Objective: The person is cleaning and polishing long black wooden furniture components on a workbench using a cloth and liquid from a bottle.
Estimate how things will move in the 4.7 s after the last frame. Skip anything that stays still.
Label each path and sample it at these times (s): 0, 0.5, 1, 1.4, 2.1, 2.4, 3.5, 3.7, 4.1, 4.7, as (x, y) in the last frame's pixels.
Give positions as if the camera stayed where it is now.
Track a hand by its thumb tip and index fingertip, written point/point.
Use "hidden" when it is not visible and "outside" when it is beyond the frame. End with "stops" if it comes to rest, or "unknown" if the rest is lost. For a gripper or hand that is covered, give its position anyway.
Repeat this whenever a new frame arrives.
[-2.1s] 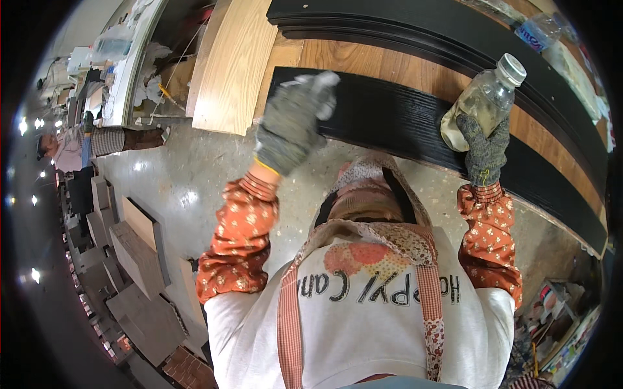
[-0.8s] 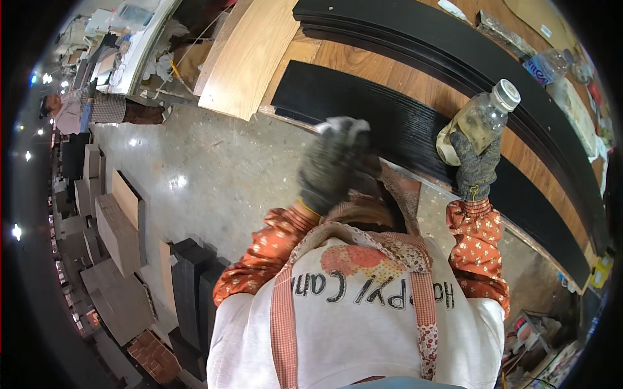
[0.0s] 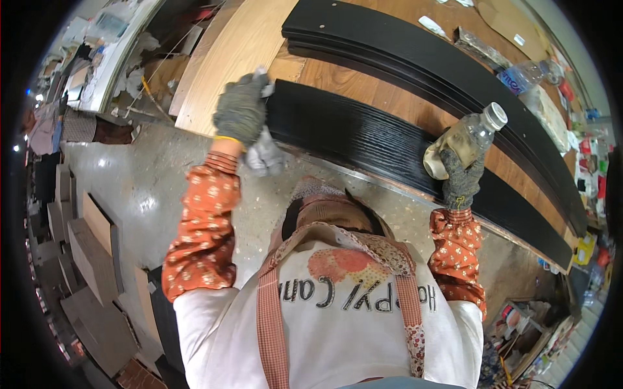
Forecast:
clear bottle with white cap and yellowish liquid: (464, 142) (474, 143) (487, 190) (490, 230) (515, 273) (519, 269) (564, 251) (570, 246) (575, 206) (571, 191)
gray-stained wiping cloth: (263, 146) (326, 100) (296, 65) (398, 71) (507, 151) (515, 160) (560, 110) (544, 112) stops
left hand: (265, 97)/(269, 74) (401, 118)/(419, 112) (351, 64)/(361, 50) (446, 97)/(458, 86) (527, 190)/(538, 184) (534, 198)/(543, 193) (580, 114)/(585, 105) (561, 123)/(565, 113) (540, 205)/(553, 189) (526, 210)/(541, 187)
right hand: (441, 150)/(463, 134) (452, 149)/(483, 137) (464, 178)/(491, 179) (476, 212)/(495, 228) (508, 256)/(517, 274) (514, 254)/(520, 269) (557, 244)/(563, 247) (563, 237)/(569, 241) (570, 200)/(576, 201) (569, 217)/(575, 212)

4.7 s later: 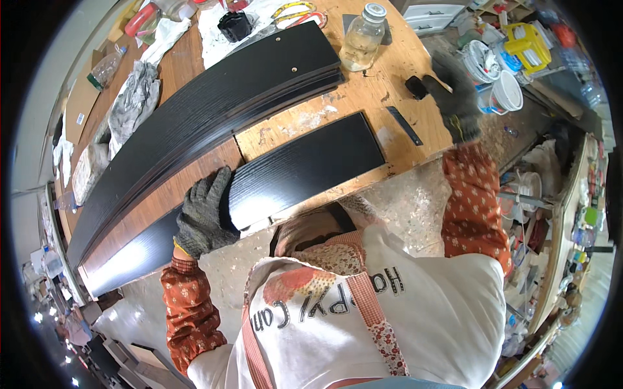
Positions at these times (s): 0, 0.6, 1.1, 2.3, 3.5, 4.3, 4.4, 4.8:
long black wooden panel: (245, 194) (245, 194) (245, 194) (245, 194) (245, 194) (245, 194) (245, 194) (220, 209)
small black and yellow sanding sponge: (417, 88) (417, 88) (416, 92) (387, 151) (331, 104) (219, 143) (207, 152) (172, 177)
left hand: (233, 230)/(227, 170) (239, 226)/(211, 174) (243, 223)/(211, 178) (244, 219)/(212, 177) (265, 212)/(242, 179) (200, 225)/(165, 202) (193, 232)/(155, 199) (185, 247)/(164, 198)
right hand: (419, 81)/(430, 54) (438, 83)/(439, 71) (404, 96)/(410, 77) (381, 165)/(378, 140) (348, 104)/(349, 76) (247, 131)/(235, 107) (243, 139)/(230, 115) (214, 170)/(200, 147)

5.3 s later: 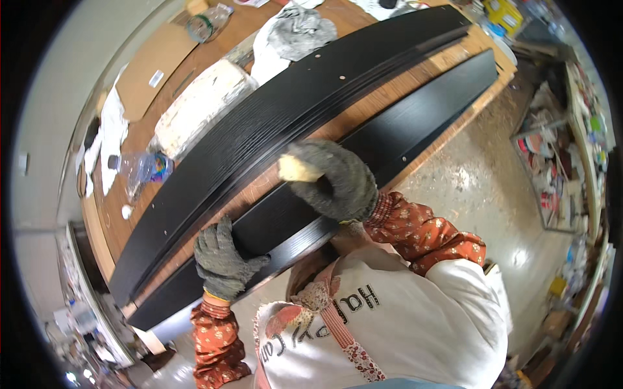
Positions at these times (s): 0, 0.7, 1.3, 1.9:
long black wooden panel: (297, 209) (303, 189) (297, 173) (303, 169)
small black and yellow sanding sponge: (297, 168) (426, 88) (444, 69) (439, 72)
left hand: (264, 258)/(224, 217) (240, 256)/(205, 226) (224, 263)/(190, 230) (220, 260)/(190, 232)
right hand: (297, 187)/(294, 152) (421, 97)/(423, 73) (440, 81)/(438, 60) (442, 81)/(436, 62)

